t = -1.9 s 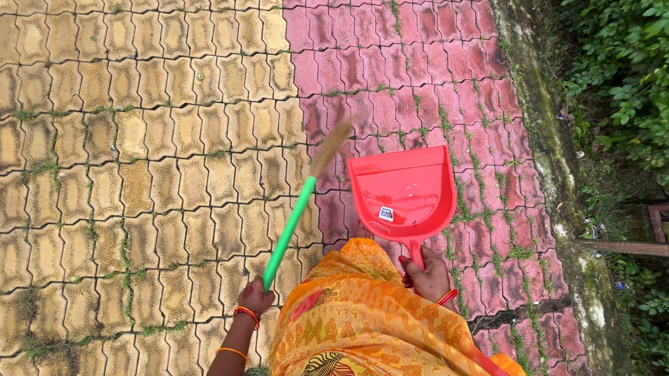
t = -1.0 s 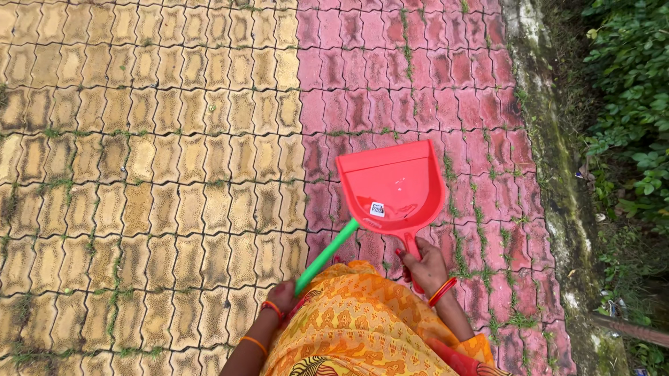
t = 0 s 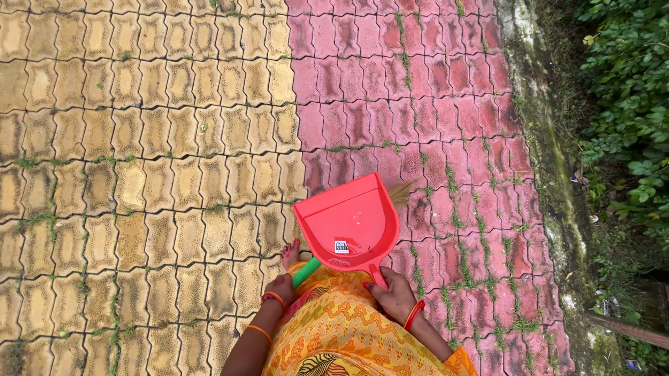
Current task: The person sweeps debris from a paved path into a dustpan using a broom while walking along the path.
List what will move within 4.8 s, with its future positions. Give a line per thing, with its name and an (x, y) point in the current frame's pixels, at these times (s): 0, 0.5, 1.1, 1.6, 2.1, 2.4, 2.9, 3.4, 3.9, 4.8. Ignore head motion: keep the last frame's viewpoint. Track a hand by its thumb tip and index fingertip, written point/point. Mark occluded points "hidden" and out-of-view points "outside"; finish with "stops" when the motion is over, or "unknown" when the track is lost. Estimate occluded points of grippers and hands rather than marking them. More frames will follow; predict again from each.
grass broom with green handle: (313, 265) (200, 166) (291, 230) (231, 128) (351, 174) (334, 145) (260, 88) (303, 111) (225, 14) (275, 2)
red plastic dustpan: (349, 225) (328, 196) (311, 179) (330, 135) (385, 113) (386, 102) (381, 101) (338, 53) (339, 44) outside
left hand: (298, 287)/(289, 279) (227, 235)/(225, 240) (282, 249)/(276, 241) (250, 197)/(245, 202) (325, 192)/(322, 194) (306, 195)/(295, 190) (280, 147)/(273, 153) (284, 135)/(277, 128) (243, 75)/(238, 83) (268, 74)/(256, 74)
right hand: (365, 284)/(365, 275) (337, 256)/(340, 247) (321, 232)/(324, 230) (347, 184)/(351, 183) (395, 157)/(398, 157) (399, 147)/(400, 146) (391, 143)/(390, 141) (352, 96)/(353, 95) (342, 84)/(346, 87) (351, 29)/(354, 34)

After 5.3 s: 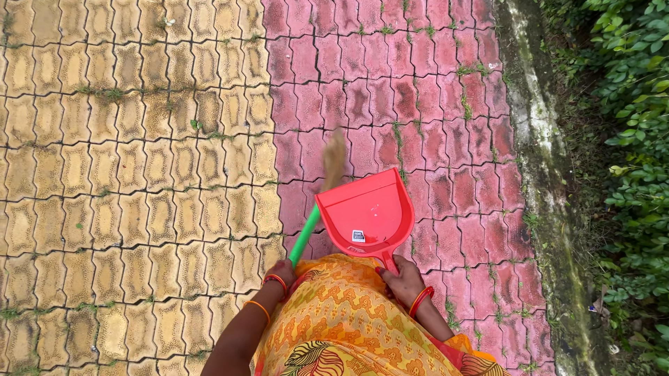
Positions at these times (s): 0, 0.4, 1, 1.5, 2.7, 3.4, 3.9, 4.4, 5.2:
grass broom with green handle: (317, 210) (321, 181) (295, 149) (285, 123) (270, 93) (324, 96) outside outside outside
red plastic dustpan: (367, 216) (356, 209) (353, 176) (319, 139) (308, 83) (364, 47) (340, 27) outside outside
left hand: (296, 269)/(288, 261) (282, 262)/(271, 255) (288, 216)/(279, 212) (246, 199)/(237, 193) (233, 158)/(228, 153) (300, 128)/(295, 124) (253, 76)/(241, 74) (262, 56)/(259, 53) outside/(205, 2)
right hand: (377, 269)/(381, 263) (374, 262)/(375, 252) (364, 228)/(366, 222) (332, 190)/(337, 183) (320, 128)/(324, 128) (375, 86)/(379, 89) (359, 67)/(361, 67) (329, 32)/(334, 34) (311, 6)/(317, 10)

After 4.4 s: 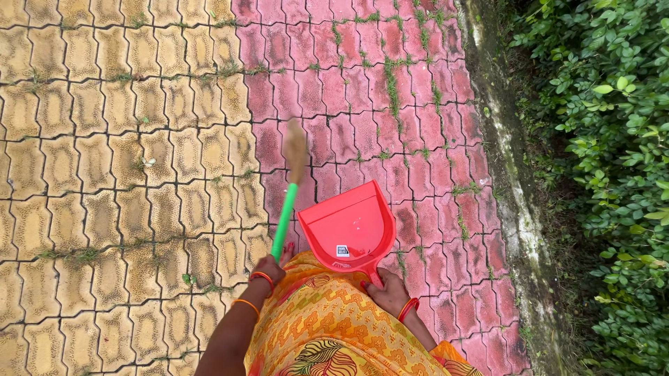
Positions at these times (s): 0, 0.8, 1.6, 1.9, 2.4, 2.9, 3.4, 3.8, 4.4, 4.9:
grass broom with green handle: (291, 192) (200, 130) (302, 164) (218, 95) (286, 149) (206, 36) (261, 71) (241, 96) (226, 6) (269, 42)
red plastic dustpan: (349, 230) (326, 201) (348, 131) (343, 132) (321, 106) (304, 84) (296, 85) (278, 68) (295, 34) outside
left hand: (279, 268)/(273, 256) (221, 205)/(210, 209) (276, 213)/(266, 206) (249, 164)/(239, 170) (278, 168)/(268, 164) (203, 117)/(191, 118) (248, 134)/(242, 136) (228, 134)/(218, 130) (238, 71)/(228, 70) (262, 64)/(255, 62)
right hand: (364, 283)/(365, 273) (341, 252)/(344, 243) (374, 174)/(375, 171) (367, 174)/(368, 169) (337, 153)/(340, 148) (316, 131)/(322, 129) (310, 128)/(316, 127) (298, 108)/(302, 107) (316, 70)/(319, 69) (325, 34)/(328, 35)

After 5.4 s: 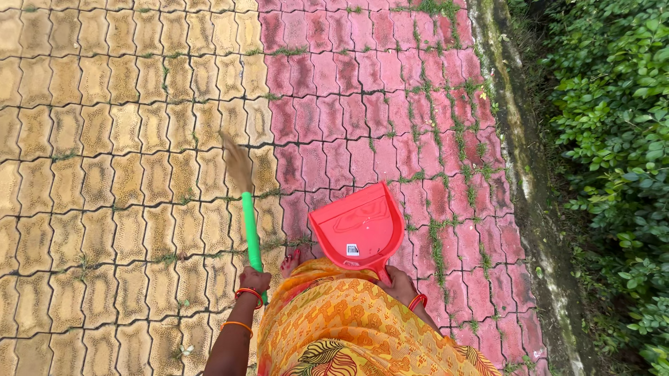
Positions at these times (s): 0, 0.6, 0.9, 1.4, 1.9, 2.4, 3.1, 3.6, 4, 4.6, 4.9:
grass broom with green handle: (248, 209) (291, 177) (236, 173) (324, 209) (264, 140) (335, 162) (236, 77) (294, 134) (232, 37) (337, 96) (335, 56)
red plastic dustpan: (359, 229) (330, 210) (332, 201) (350, 168) (370, 164) (373, 143) (346, 108) (322, 102) (329, 85) (367, 61) (386, 36)
left hand: (271, 273)/(264, 275) (247, 260)/(241, 248) (254, 242)/(249, 247) (327, 233)/(310, 229) (287, 205)/(276, 211) (317, 193)/(308, 186) (260, 135)/(251, 139) (281, 139)/(280, 140) (239, 109)/(229, 108) (320, 118)/(316, 118) (306, 114)/(297, 110)
right hand: (369, 281)/(373, 268) (345, 260)/(348, 246) (346, 247)/(353, 238) (372, 213)/(376, 207) (392, 206)/(393, 197) (390, 184)/(391, 178) (358, 146)/(361, 140) (338, 143)/(341, 135) (342, 125)/(345, 124) (379, 98)/(381, 101) (399, 71)/(401, 76)

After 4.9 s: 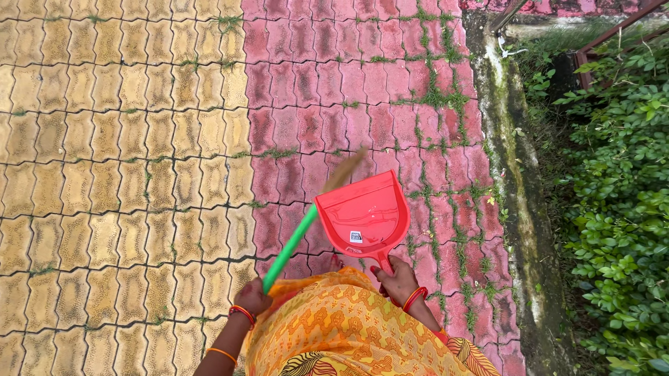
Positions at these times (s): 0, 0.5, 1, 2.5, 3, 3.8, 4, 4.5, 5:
grass broom with green handle: (313, 213) (233, 170) (293, 208) (291, 191) (300, 188) (271, 168) (267, 157) (283, 154) (290, 162)
red plastic dustpan: (364, 217) (373, 209) (332, 180) (291, 138) (295, 128) (271, 110) (266, 99) (275, 95) (281, 104)
left hand: (273, 292)/(265, 284) (255, 228)/(249, 232) (287, 233)/(277, 221) (302, 157)/(312, 169) (313, 165)/(319, 169) (287, 146)/(292, 152) (285, 136)/(289, 142) (296, 133)/(300, 138) (303, 138)/(308, 143)
right hand: (374, 269)/(378, 266) (379, 259)/(381, 255) (340, 228)/(346, 222) (297, 176)/(303, 182) (303, 178)/(306, 181) (367, 143)/(357, 113) (356, 143)/(346, 114) (410, 186)/(393, 144) (463, 139)/(442, 85)

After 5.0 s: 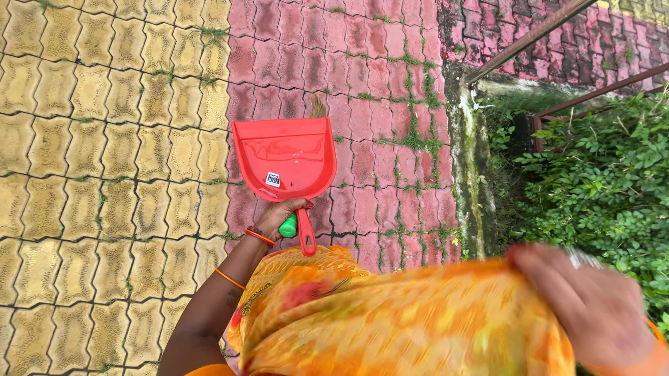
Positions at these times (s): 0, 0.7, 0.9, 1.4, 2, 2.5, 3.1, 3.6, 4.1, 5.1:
grass broom with green handle: (290, 225) (282, 216) (285, 215) (299, 160) (217, 159) (261, 195) (282, 169) (289, 88) (275, 78) (261, 25)
red plastic dustpan: (285, 163) (275, 144) (278, 144) (311, 171) (336, 202) (300, 180) (325, 139) (365, 57) (325, 53) (313, 40)
left hand: (306, 201)/(310, 205) (300, 191)/(302, 193) (304, 192)/(304, 193) (301, 216)/(296, 218) (221, 224)/(216, 223) (226, 232)/(224, 219) (279, 193)/(268, 185) (248, 155)/(235, 153) (252, 127)/(243, 128) (247, 82)/(238, 82)
right hand: (494, 274)/(480, 223) (358, 299)/(345, 289) (356, 243)/(355, 218) (317, 223)/(318, 228) (318, 246)/(320, 243) (299, 225)/(300, 227) (340, 184)/(342, 178) (369, 113)/(369, 105) (328, 96)/(334, 98) (315, 73)/(320, 78)

